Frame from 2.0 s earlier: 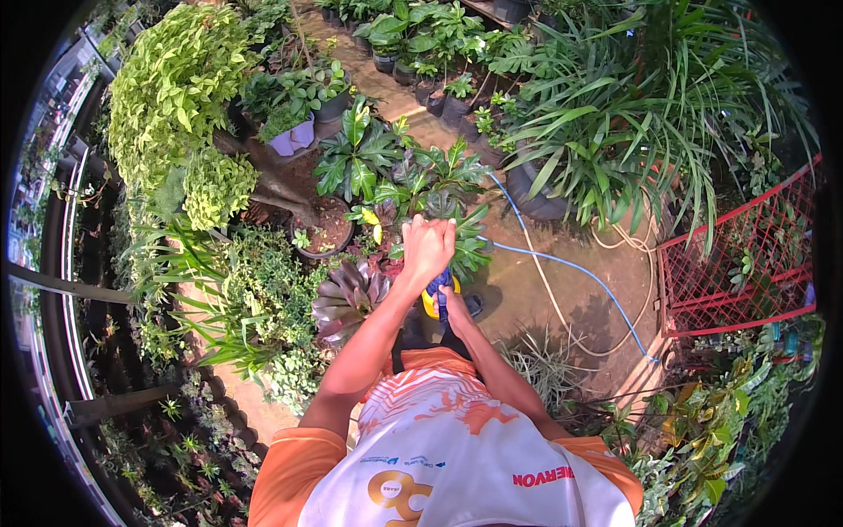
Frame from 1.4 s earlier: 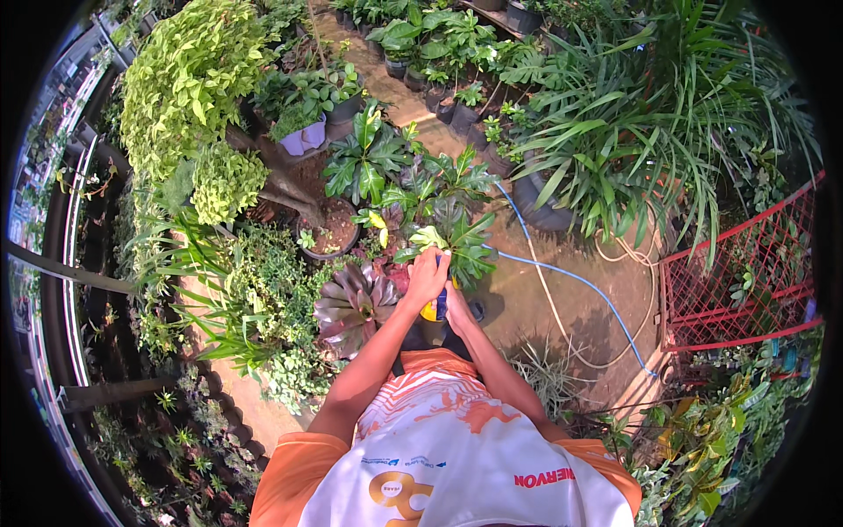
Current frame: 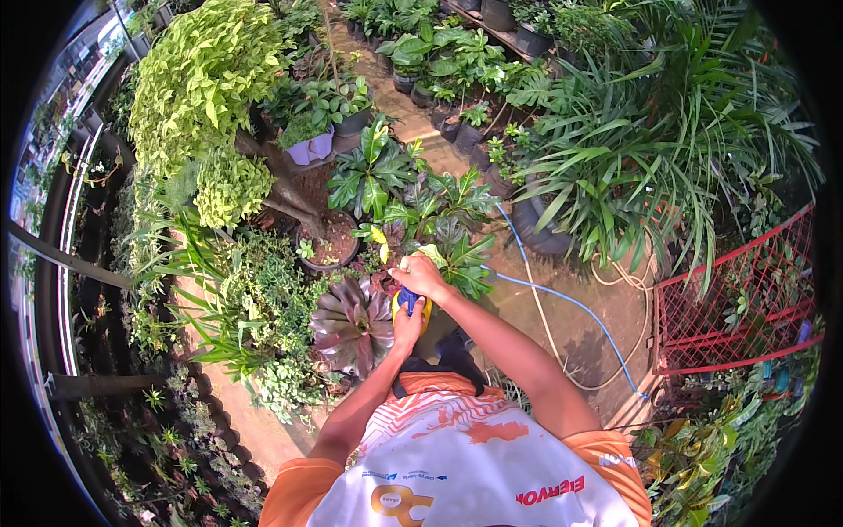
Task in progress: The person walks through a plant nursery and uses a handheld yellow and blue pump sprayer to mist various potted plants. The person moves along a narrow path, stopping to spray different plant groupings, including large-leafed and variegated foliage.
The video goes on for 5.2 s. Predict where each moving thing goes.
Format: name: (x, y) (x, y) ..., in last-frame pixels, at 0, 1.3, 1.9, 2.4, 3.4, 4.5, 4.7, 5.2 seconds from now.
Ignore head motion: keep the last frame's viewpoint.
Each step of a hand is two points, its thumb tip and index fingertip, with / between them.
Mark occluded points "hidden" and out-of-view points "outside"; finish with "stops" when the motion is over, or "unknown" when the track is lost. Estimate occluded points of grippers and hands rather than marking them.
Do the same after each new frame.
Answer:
yellow and blue pump sprayer: (410, 304) (404, 300) (403, 298) (397, 292) (405, 289) (440, 296) (447, 291) (455, 280)
left hand: (420, 298)/(421, 310) (415, 297)/(417, 303) (412, 297)/(416, 303) (405, 297)/(413, 302) (414, 301)/(419, 302) (447, 309)/(453, 309) (450, 304)/(456, 304) (457, 288)/(462, 289)
right hand: (393, 275)/(404, 274) (397, 265)/(401, 266) (402, 247)/(405, 256) (391, 257)/(394, 266) (411, 257)/(412, 266) (457, 268)/(454, 276) (460, 262)/(458, 270) (453, 253)/(459, 259)

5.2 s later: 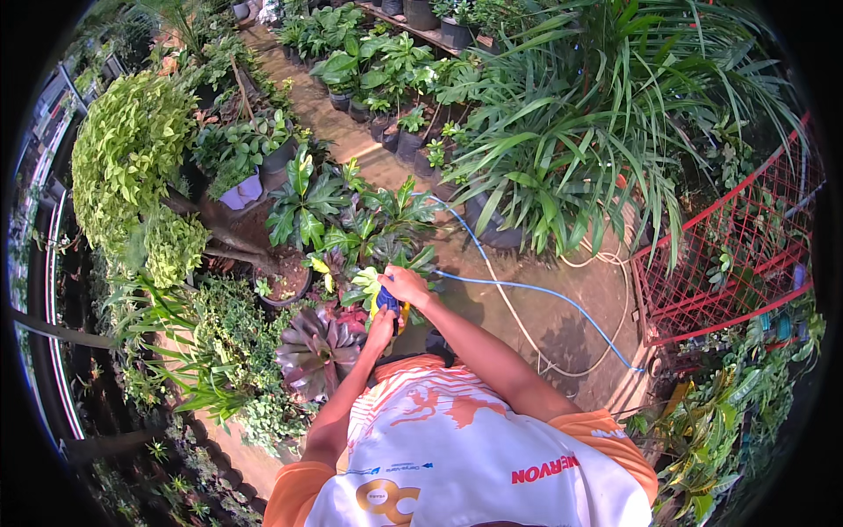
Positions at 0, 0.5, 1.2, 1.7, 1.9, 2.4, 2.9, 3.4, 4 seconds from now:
yellow and blue pump sprayer: (389, 303) (386, 309) (385, 318) (374, 319) (368, 317) (369, 310) (363, 306) (373, 300) (395, 337)
left hand: (392, 310)/(399, 310) (396, 317)/(401, 315) (396, 326)/(401, 325) (388, 323)/(393, 320) (381, 323)/(386, 319) (376, 319)/(383, 316) (376, 307)/(375, 307) (393, 314)/(374, 312) (382, 295)/(371, 303)
right hand: (379, 277)/(389, 281) (382, 284)/(387, 285) (381, 295)/(387, 294) (365, 253)/(378, 267) (362, 268)/(369, 283) (361, 283)/(368, 289) (375, 297)/(369, 309) (385, 293)/(375, 304) (389, 315)/(392, 336)

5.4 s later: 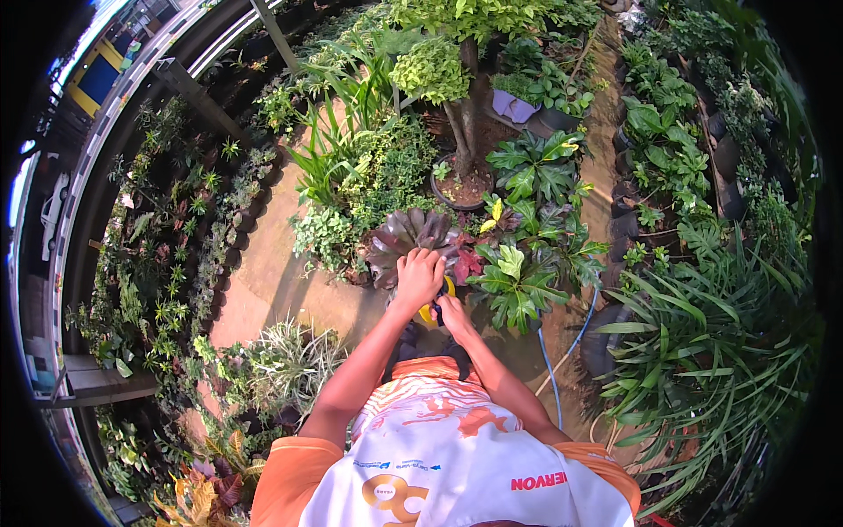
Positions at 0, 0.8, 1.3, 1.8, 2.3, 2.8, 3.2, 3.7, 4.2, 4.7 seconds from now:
yellow and blue pump sprayer: (436, 302) (445, 291) (415, 279) (425, 279) (431, 305) (435, 290) (455, 295) (478, 295) (492, 298) (495, 310)
left hand: (443, 262)/(436, 263) (453, 257)/(442, 265) (438, 223)/(434, 247) (434, 200)/(434, 228) (457, 258)/(444, 255) (447, 246)/(452, 256) (476, 255)/(477, 267) (511, 242)/(508, 263) (546, 259)/(533, 250) (540, 291)/(531, 285)
right hand: (439, 298)/(432, 308) (445, 291)/(437, 303) (422, 281)/(416, 291) (431, 288)/(425, 298) (433, 293)/(429, 306) (438, 293)/(430, 301) (454, 300)/(445, 306) (477, 299)/(466, 298) (490, 301)/(480, 299) (505, 300)/(492, 305)

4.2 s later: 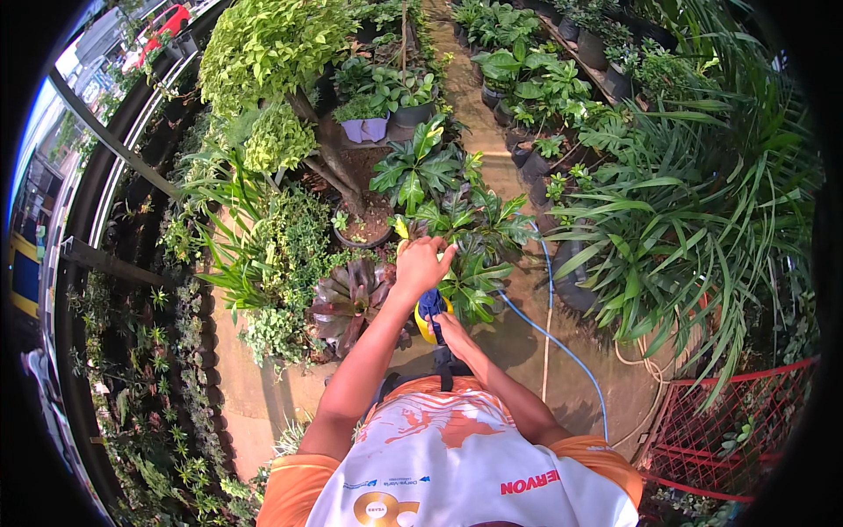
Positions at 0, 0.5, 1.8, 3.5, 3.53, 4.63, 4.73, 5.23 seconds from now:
yellow and blue pump sprayer: (432, 314) (441, 322) (434, 303) (377, 333) (378, 332) (393, 320) (390, 316) (398, 309)
left hand: (455, 252)/(440, 250) (471, 282)/(460, 280) (439, 252)/(428, 247) (375, 308)/(363, 308) (376, 308)/(365, 307) (389, 291)/(377, 289) (384, 288)/(371, 285) (374, 261)/(363, 261)
right hand: (435, 316)/(425, 319) (446, 308)/(437, 319) (440, 308)/(431, 313) (380, 329)/(376, 341) (380, 330)/(376, 341) (397, 313)/(391, 323) (394, 313)/(388, 320) (401, 312)/(395, 320)

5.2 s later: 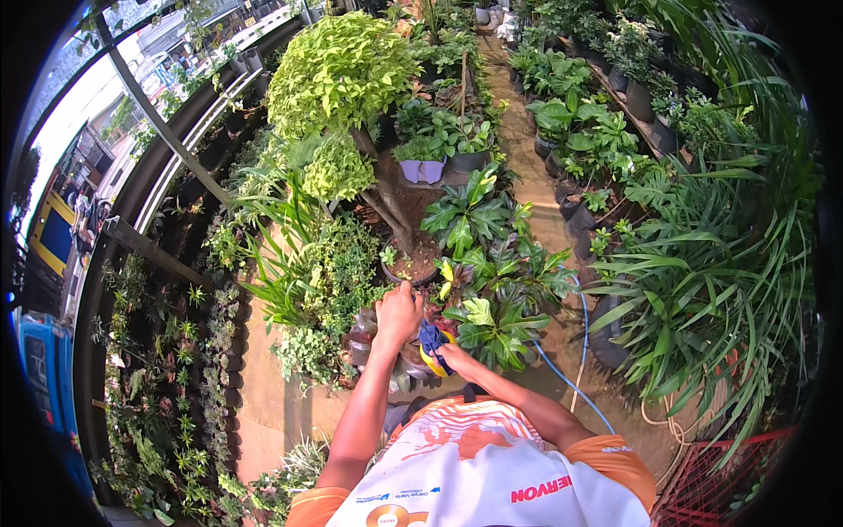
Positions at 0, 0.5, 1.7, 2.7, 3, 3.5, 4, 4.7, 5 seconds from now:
yellow and blue pump sprayer: (435, 347) (433, 358) (418, 366) (434, 368) (431, 371) (428, 364) stops
left hand: (418, 298)/(408, 296) (431, 327)/(415, 328) (401, 346)/(392, 348) (428, 355)/(416, 355) (434, 340)/(426, 350) (404, 315)/(409, 343) (410, 306)/(414, 312) (416, 338)/(415, 333) (399, 332)/(413, 347)
right hand: (437, 350)/(430, 357) (431, 352)/(426, 361) (421, 376)/(417, 383) (434, 374)/(432, 384) (434, 369)/(429, 378) (433, 367)/(432, 377) (431, 366)/(426, 374) stops

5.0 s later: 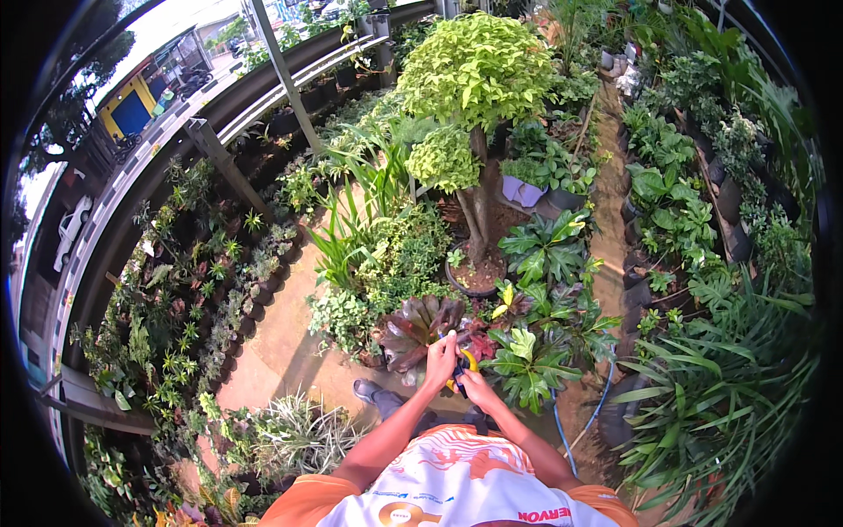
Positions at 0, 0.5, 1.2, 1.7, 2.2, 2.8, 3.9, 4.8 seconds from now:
left hand: (451, 335)/(457, 353) (448, 314)/(454, 328) (467, 350)/(465, 348) (470, 355)/(464, 359) (472, 354)/(468, 358) (457, 318)/(445, 345) (468, 304)/(462, 328) (449, 345)/(451, 348)
right hand: (459, 376)/(454, 382) (458, 379)/(450, 384) (465, 378)/(458, 385) (467, 382)/(460, 389) (468, 381)/(460, 388) (462, 368)/(449, 379) (478, 352)/(454, 371) (450, 377)/(444, 383)

